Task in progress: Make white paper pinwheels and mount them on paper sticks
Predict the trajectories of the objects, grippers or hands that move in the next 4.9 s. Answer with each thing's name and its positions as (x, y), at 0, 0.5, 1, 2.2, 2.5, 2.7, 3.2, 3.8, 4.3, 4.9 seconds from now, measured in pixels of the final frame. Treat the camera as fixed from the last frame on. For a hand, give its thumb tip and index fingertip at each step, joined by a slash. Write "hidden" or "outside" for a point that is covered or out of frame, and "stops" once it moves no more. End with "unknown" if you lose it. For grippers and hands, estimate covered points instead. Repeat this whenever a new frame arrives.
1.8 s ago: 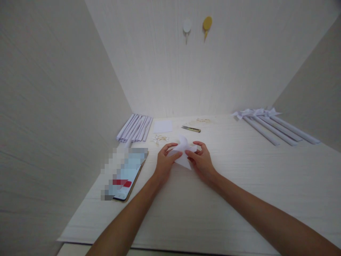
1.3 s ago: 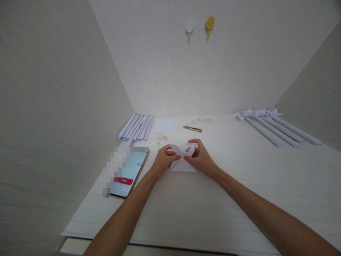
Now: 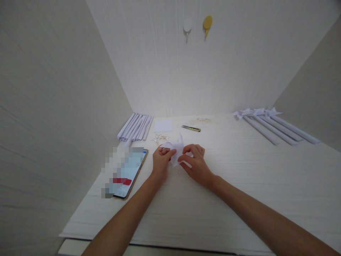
left hand: (177, 150)/(168, 151) (179, 151)/(173, 146) stops
right hand: (180, 161)/(179, 162) (184, 151)/(183, 157) (182, 152)/(183, 155) (184, 151)/(186, 156) (184, 151)/(187, 156) (184, 151)/(186, 156) (183, 152)/(189, 145) stops

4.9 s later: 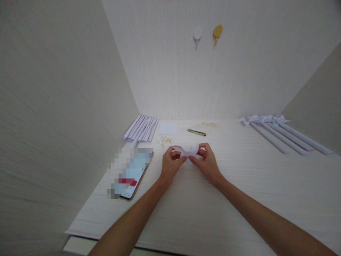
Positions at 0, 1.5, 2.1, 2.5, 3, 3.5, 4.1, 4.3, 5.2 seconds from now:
white paper pinwheel: (187, 151) (193, 174) (183, 189) (182, 187) (181, 179) (176, 166) (182, 161) (178, 147) (179, 147)
small wooden toothpick piece: hidden hidden hidden hidden (168, 137) (178, 144) (184, 145) (196, 145) (203, 147)
left hand: (188, 158)/(182, 149) (191, 173)/(190, 163) (180, 187)/(186, 175) (178, 184)/(185, 173) (178, 176)/(182, 166) (175, 166)/(176, 158) (180, 161)/(178, 154) (177, 150)/(171, 149) (178, 150)/(172, 150)
right hand: (190, 156)/(197, 150) (193, 155)/(196, 153) (161, 144)/(161, 143) (163, 142)/(157, 142) (168, 139)/(166, 138) (177, 138)/(178, 143) (185, 144)/(184, 144) (197, 147)/(195, 147) (205, 143)/(202, 150)

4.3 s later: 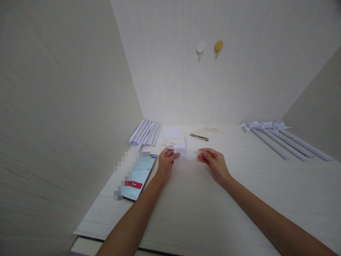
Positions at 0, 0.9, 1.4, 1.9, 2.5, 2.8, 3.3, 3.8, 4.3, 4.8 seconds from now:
small wooden toothpick piece: (199, 150) (206, 151) (192, 157) stops
right hand: (201, 151)/(199, 151) (208, 148)/(206, 154) (194, 158)/(197, 166) (193, 158)/(194, 166) stops

